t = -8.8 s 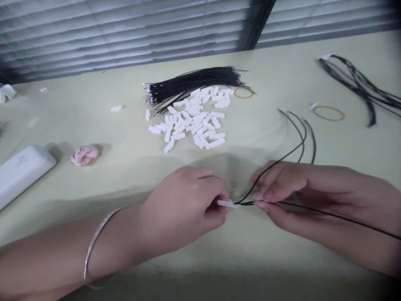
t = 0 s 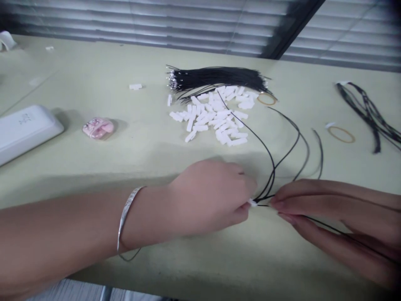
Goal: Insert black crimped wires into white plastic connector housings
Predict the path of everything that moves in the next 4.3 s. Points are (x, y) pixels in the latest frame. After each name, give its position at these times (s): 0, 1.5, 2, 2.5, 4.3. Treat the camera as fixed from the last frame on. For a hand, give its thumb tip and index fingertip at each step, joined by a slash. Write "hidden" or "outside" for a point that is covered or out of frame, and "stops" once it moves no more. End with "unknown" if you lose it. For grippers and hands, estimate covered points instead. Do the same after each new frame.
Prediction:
black crimped wire: (345, 235) (340, 226) (333, 223) (335, 198) (294, 210)
left hand: (245, 200)/(236, 203) (244, 201)/(233, 205) (240, 199)/(236, 205) (232, 199)/(237, 206) (242, 201)/(233, 203)
right hand: (289, 225)/(269, 211) (278, 202)/(265, 207) (272, 199)/(260, 205) (277, 195)/(273, 196) (189, 104)/(191, 100)

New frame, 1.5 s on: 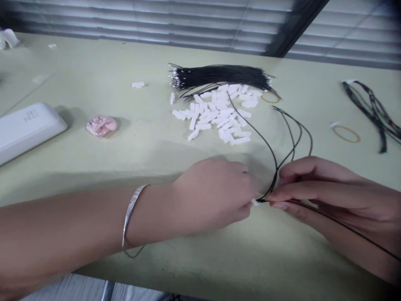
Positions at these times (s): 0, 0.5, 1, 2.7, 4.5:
white connector housing with black wires attached: (256, 202) (256, 203) hidden (250, 197) (247, 194)
black crimped wire: (345, 226) (338, 222) (340, 198) (297, 209) (334, 268)
left hand: (247, 200)/(236, 203) (243, 198)/(239, 204) (234, 198)/(239, 205) (244, 200)/(235, 202) (242, 195)/(237, 198)
right hand: (281, 201)/(269, 206) (276, 198)/(263, 204) (280, 194)/(277, 195) (191, 102)/(193, 99) unknown

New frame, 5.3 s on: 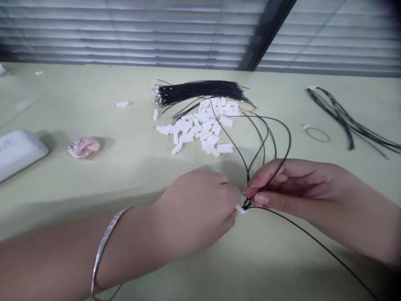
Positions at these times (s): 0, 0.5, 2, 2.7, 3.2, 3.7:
black crimped wire: (320, 242) (311, 234) (312, 234) (308, 231) (316, 238) (326, 255)
black crimped wire: (289, 138) (323, 143) (331, 172) (280, 142) (235, 151) (199, 157)
right hand: (249, 195)/(248, 198) (250, 195)/(255, 193) (246, 196)/(252, 190) (255, 197)/(257, 189) unknown

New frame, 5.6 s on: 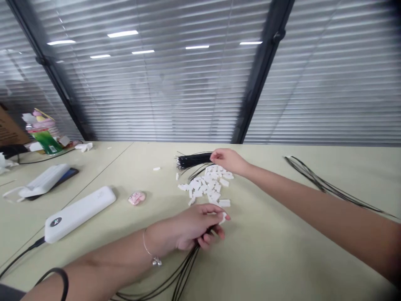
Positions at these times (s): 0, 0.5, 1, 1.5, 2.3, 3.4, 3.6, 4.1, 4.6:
white connector housing with black wires attached: (223, 217) (233, 227) (227, 217) (230, 226) (236, 239) (238, 243) (238, 243) (236, 238) (235, 237)
black crimped wire: hidden hidden hidden (270, 178) (272, 199) (252, 188) (260, 183) (261, 169) (274, 177)
left hand: (227, 214)/(223, 219) (234, 228)/(231, 235) (229, 225)/(226, 228) (235, 232)/(230, 237) (240, 247)/(231, 257) (238, 245)/(234, 257) (235, 248)/(232, 258) (242, 249)/(226, 254) (237, 246)/(230, 255)
right hand: (205, 162)/(209, 164) (189, 159)/(193, 160) unknown

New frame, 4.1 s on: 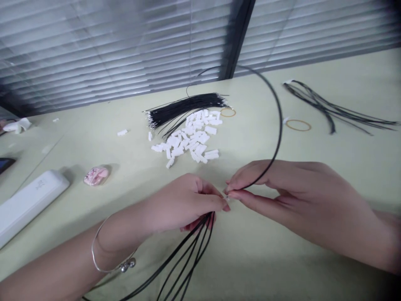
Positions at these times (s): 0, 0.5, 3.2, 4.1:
black crimped wire: (266, 81) (292, 89) (204, 135) (205, 133)
left hand: (232, 209)/(212, 219) (225, 206)/(217, 220) (225, 203)/(226, 215) (223, 201)/(227, 213)

